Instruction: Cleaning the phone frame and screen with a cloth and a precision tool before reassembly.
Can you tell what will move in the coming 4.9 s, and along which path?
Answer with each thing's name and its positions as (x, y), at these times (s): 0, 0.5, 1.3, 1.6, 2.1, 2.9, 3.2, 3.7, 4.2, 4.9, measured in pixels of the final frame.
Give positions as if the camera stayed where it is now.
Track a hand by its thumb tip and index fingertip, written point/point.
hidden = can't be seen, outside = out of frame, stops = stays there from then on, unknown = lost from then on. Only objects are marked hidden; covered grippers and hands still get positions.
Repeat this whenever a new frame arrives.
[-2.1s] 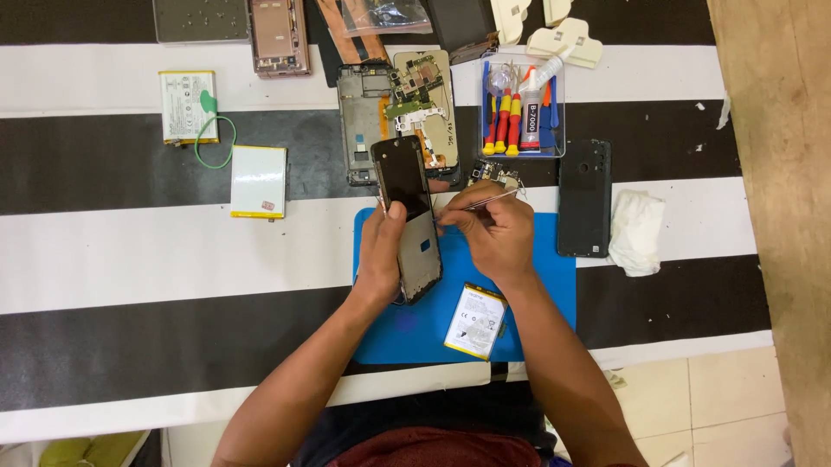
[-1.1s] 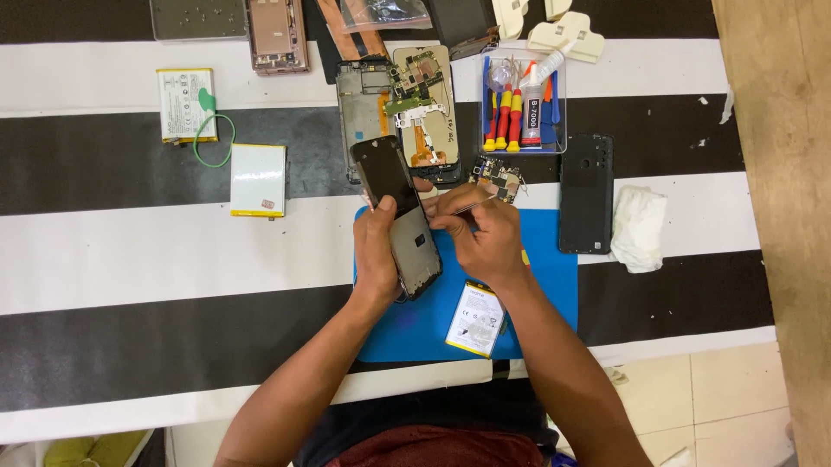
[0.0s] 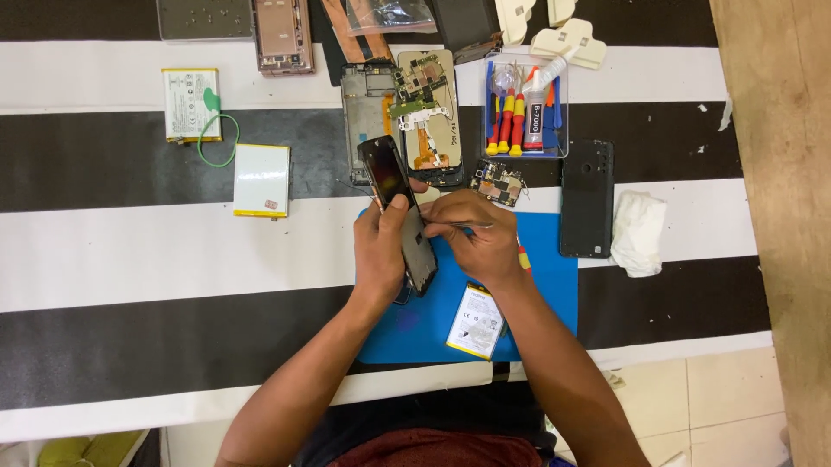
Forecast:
thin metal tweezers: (458, 223) (471, 198) (463, 215) (462, 213) (463, 217) (463, 212) (463, 214) (457, 221) (459, 217) (461, 214)
right hand: (424, 214)/(427, 220) (436, 200)/(441, 210) (429, 209)/(433, 214) (429, 206)/(428, 217) (426, 209)/(428, 222) (430, 207)/(434, 217) (430, 211)/(432, 224) (424, 212)/(426, 226) (422, 210)/(424, 218) (428, 204)/(429, 219)

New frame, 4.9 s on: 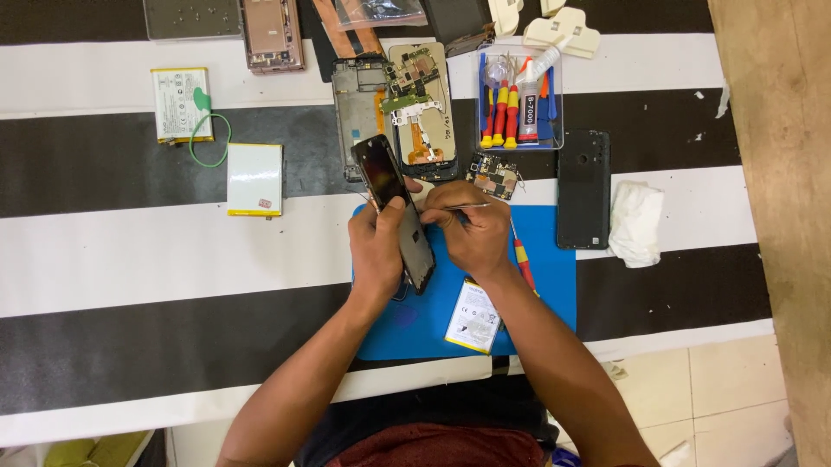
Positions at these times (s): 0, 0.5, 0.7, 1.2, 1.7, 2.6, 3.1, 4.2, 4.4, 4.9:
thin metal tweezers: (454, 208) (453, 206) (449, 218) (455, 212) (458, 208) (474, 213) (459, 225) (464, 220) (455, 233) (479, 212)
right hand: (421, 199)/(423, 214) (417, 201)/(422, 211) (419, 197)/(417, 204) (421, 209)/(424, 221) (425, 201)/(425, 212) (439, 213)/(445, 213) (441, 207)/(427, 214) (429, 207)/(430, 211) (423, 209)/(429, 212) (437, 205)/(449, 207)

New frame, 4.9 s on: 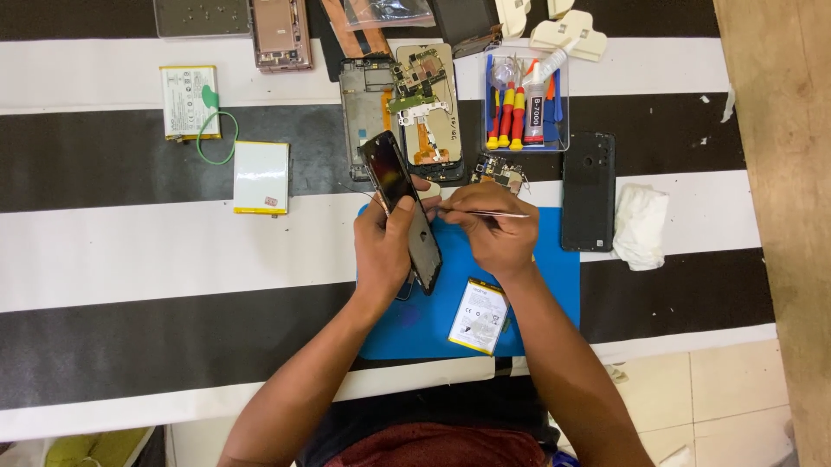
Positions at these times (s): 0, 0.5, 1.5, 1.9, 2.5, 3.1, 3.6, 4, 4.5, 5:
thin metal tweezers: (484, 213) (470, 215) (467, 218) (467, 234) (465, 232) (456, 243) (463, 236) (457, 243) (469, 240) (473, 231)
left hand: (408, 196)/(426, 187) (407, 193)/(425, 183) (407, 191)/(425, 183) (392, 191)/(417, 179) (389, 189)/(415, 179) (389, 193)/(415, 179) (387, 191)/(414, 178) (398, 188)/(421, 179) (393, 193)/(419, 176) (427, 200)/(437, 184)
right hand: (443, 206)/(454, 208) (432, 205)/(437, 212) (429, 206)/(434, 210) (422, 212)/(437, 222) (419, 213)/(429, 210) (419, 218)/(436, 230) (420, 213)/(436, 221) (420, 217)/(424, 217) (422, 218)/(436, 215) (435, 216)/(444, 221)

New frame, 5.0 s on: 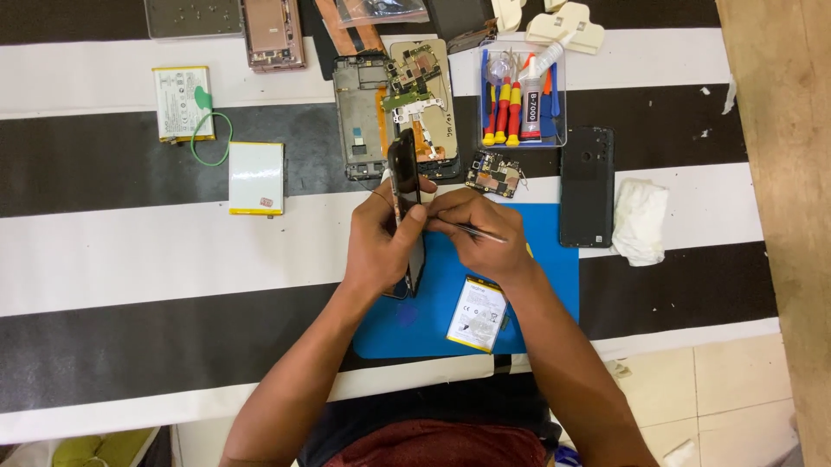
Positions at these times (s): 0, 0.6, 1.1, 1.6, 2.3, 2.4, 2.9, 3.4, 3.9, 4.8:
thin metal tweezers: (467, 230) (476, 211) (461, 227) (463, 223) (469, 210) (470, 208) (480, 207) (463, 221) (474, 206) (469, 211)

